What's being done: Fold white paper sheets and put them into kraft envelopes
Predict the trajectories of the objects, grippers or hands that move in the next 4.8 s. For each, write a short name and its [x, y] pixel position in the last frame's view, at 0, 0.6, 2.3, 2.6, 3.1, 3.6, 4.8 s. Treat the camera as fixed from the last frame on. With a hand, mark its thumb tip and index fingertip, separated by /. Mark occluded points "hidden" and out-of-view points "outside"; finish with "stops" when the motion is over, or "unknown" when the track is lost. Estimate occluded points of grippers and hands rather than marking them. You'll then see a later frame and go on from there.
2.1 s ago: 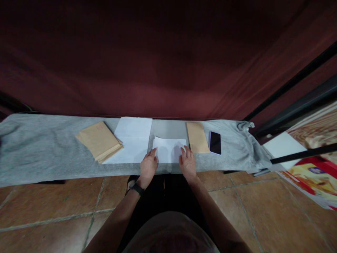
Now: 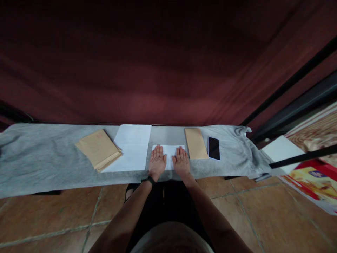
folded white paper sheet: [169, 157] [169, 157] [169, 157] [170, 156] [175, 148] [169, 155] [168, 155]
left hand: [165, 156]/[161, 148] [165, 165]/[166, 156] [155, 166]/[153, 159] [161, 162]/[158, 156] [163, 160]/[158, 154] [155, 162]/[153, 150] [169, 168]/[167, 157]
right hand: [174, 157]/[178, 149] [172, 168]/[174, 158] [163, 173]/[165, 162] [163, 170]/[165, 159] [184, 150]/[182, 147] [178, 165]/[173, 168] [172, 156]/[177, 147]

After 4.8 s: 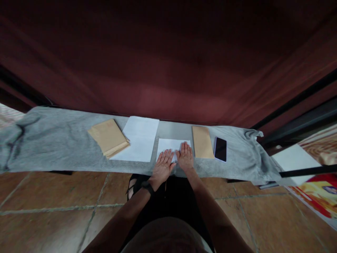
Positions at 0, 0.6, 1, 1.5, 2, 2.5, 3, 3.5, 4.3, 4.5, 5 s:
left hand: [174, 163]/[173, 152] [174, 170]/[173, 157] [172, 172]/[168, 156] [171, 168]/[171, 155] [169, 165]/[167, 154] [174, 155]/[174, 145] [172, 149]/[168, 140] [172, 149]/[164, 140] [175, 154]/[173, 145] [178, 159]/[177, 150] [168, 161]/[166, 151]
right hand: [177, 151]/[183, 144] [175, 166]/[179, 155] [182, 168]/[187, 157] [180, 166]/[183, 155] [181, 167]/[186, 156] [177, 153]/[178, 146] [177, 147]/[184, 140] [178, 145]/[186, 139] [179, 155]/[187, 148] stops

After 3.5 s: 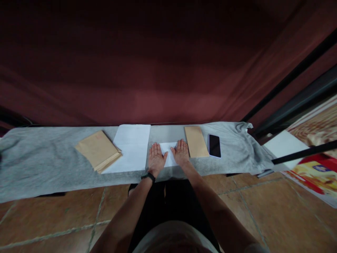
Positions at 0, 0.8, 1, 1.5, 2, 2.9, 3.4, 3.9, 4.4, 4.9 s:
left hand: [166, 153]/[158, 145] [170, 158]/[167, 149] [173, 163]/[171, 154] [163, 167]/[160, 156] [169, 175]/[171, 163] [166, 181]/[162, 166] [170, 171]/[170, 159] [162, 168]/[158, 157] [170, 156]/[169, 148] [166, 153]/[162, 144]
right hand: [172, 148]/[180, 141] [174, 158]/[181, 149] [175, 158]/[181, 149] [175, 158]/[181, 149] [169, 169]/[169, 159] [181, 173]/[185, 161] [172, 169]/[171, 159] [177, 167]/[181, 157] [171, 153]/[171, 146] [173, 148]/[179, 141]

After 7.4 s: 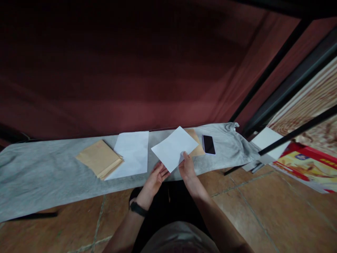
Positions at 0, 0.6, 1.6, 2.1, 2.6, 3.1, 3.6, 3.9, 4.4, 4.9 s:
folded white paper sheet: [174, 148] [169, 157] stops
left hand: [164, 164]/[164, 163] [158, 166]/[157, 157] [168, 168]/[167, 159] [167, 169]/[169, 163] [165, 167]/[169, 160] [167, 154]/[162, 148] [164, 160]/[158, 152] [167, 166]/[164, 156] [168, 172]/[161, 161] [175, 178]/[173, 165]
right hand: [184, 152]/[183, 150] [179, 164]/[177, 166] [176, 166]/[174, 158] [175, 161]/[174, 155] [171, 156]/[170, 150] [171, 153]/[174, 146] [172, 152]/[176, 145] [169, 163]/[169, 155] [175, 166]/[179, 156] [175, 166]/[178, 156]

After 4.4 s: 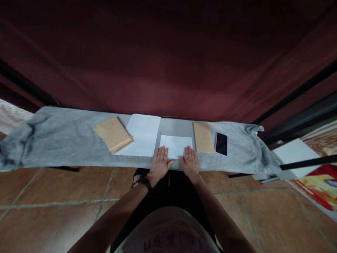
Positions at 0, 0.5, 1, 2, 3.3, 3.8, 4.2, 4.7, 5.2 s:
left hand: [172, 161]/[168, 149] [178, 169]/[179, 156] [173, 160]/[173, 151] [175, 145]/[172, 137] [164, 152]/[162, 152] [171, 168]/[170, 169] [162, 163]/[166, 155] [166, 151]/[165, 153] [168, 150]/[167, 151]
right hand: [180, 158]/[186, 148] [181, 157]/[185, 148] [179, 159]/[183, 150] [181, 159]/[186, 150] [177, 162]/[177, 151] [188, 165]/[178, 158] [189, 164]/[180, 160] [187, 155]/[185, 156] [187, 152]/[186, 152]

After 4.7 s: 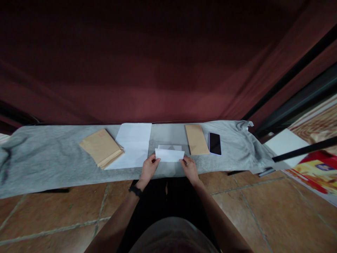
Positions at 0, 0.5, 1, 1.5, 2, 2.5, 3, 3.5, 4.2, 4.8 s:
folded white paper sheet: [170, 154] [170, 153] [170, 155] [171, 149] [170, 138] [169, 142] stops
left hand: [160, 159]/[159, 160] [161, 157]/[161, 158] [161, 158]/[157, 149] [161, 152]/[158, 146] [161, 142]/[158, 135] [160, 146]/[156, 137] [160, 148]/[159, 140] [168, 151]/[170, 142] [167, 149]/[165, 141] [167, 151]/[162, 143]
right hand: [181, 160]/[179, 161] [181, 157]/[180, 157] [182, 159]/[182, 153] [183, 152]/[182, 151] [181, 141]/[180, 138] [180, 145]/[180, 139] [180, 146]/[179, 141] [171, 143]/[169, 140] [169, 147]/[171, 140] [171, 147]/[177, 139]

